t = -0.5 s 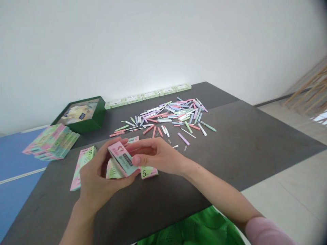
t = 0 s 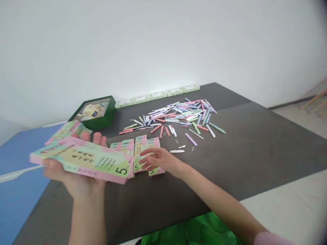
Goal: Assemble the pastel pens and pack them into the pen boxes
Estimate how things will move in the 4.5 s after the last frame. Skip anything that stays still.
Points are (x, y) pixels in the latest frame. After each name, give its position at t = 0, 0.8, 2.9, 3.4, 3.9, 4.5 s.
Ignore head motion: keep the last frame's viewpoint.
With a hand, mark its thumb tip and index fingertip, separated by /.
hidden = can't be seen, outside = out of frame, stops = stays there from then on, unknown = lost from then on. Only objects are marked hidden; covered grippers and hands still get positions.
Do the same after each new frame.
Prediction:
pink and green pen box: hidden (81, 173) (91, 174) (68, 196) hidden hidden
left hand: (35, 164)/(83, 137) (39, 169)/(80, 147) unknown
right hand: (142, 159)/(139, 157) (121, 170)/(122, 167) (105, 225)/(108, 195) (122, 221)/(113, 203) (124, 201)/(128, 178) outside/(72, 199)

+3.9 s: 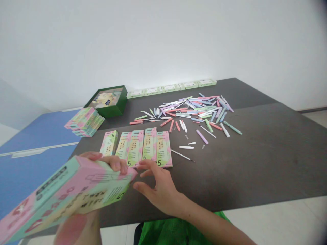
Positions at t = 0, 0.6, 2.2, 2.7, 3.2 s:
pink and green pen box: hidden hidden (91, 154) (94, 151) (103, 141)
left hand: (65, 190)/(88, 160) outside/(42, 169) (97, 139)/(94, 139) (90, 162)/(85, 154) unknown
right hand: (133, 187)/(138, 166) (67, 221)/(87, 177) (123, 205)/(129, 206) (129, 202)/(134, 206) (127, 205)/(132, 208)

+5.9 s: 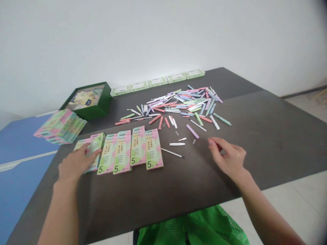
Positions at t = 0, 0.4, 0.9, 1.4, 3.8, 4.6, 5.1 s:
pink and green pen box with open flap: (95, 151) (95, 151) (95, 151) (93, 158) (82, 153) (81, 157) (84, 156)
left hand: (101, 149)/(89, 145) (100, 154)/(87, 152) (98, 158)/(85, 156) (100, 156)/(87, 150) (81, 144)/(76, 148) (76, 146)/(71, 147) (82, 153)/(77, 142)
right hand: (211, 141)/(209, 142) (209, 143)/(208, 144) (206, 143)/(204, 145) (204, 144)/(203, 146) (189, 164)/(186, 168) (197, 161)/(192, 163) (197, 160)/(193, 162)

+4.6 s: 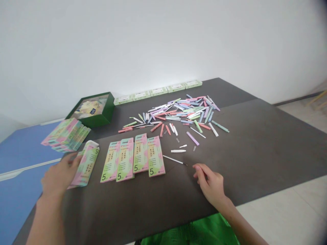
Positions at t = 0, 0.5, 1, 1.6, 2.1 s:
pink and green pen box with open flap: (86, 165) (88, 163) (99, 157) stops
left hand: (82, 154)/(76, 155) (86, 160)/(81, 150) (88, 151)/(84, 145) (131, 126)/(129, 124) (146, 113)/(146, 112)
right hand: (198, 167)/(193, 170) (198, 167)/(194, 169) (197, 163)/(193, 165) (220, 146)/(216, 148) (221, 146)/(216, 148)

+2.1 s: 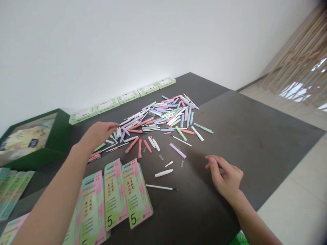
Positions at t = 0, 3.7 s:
left hand: (117, 130)/(117, 128) (128, 153)/(122, 160)
right hand: (211, 159)/(206, 161) (185, 108)/(185, 106)

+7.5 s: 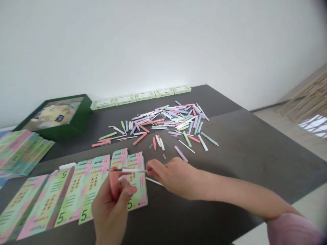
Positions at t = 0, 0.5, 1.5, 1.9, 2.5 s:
coral pen barrel: hidden (111, 219) (104, 216) (111, 208) (109, 209)
white pen refill: (130, 170) (124, 210) hidden hidden hidden
right hand: (152, 175)/(149, 170) (129, 228)/(131, 204) unknown

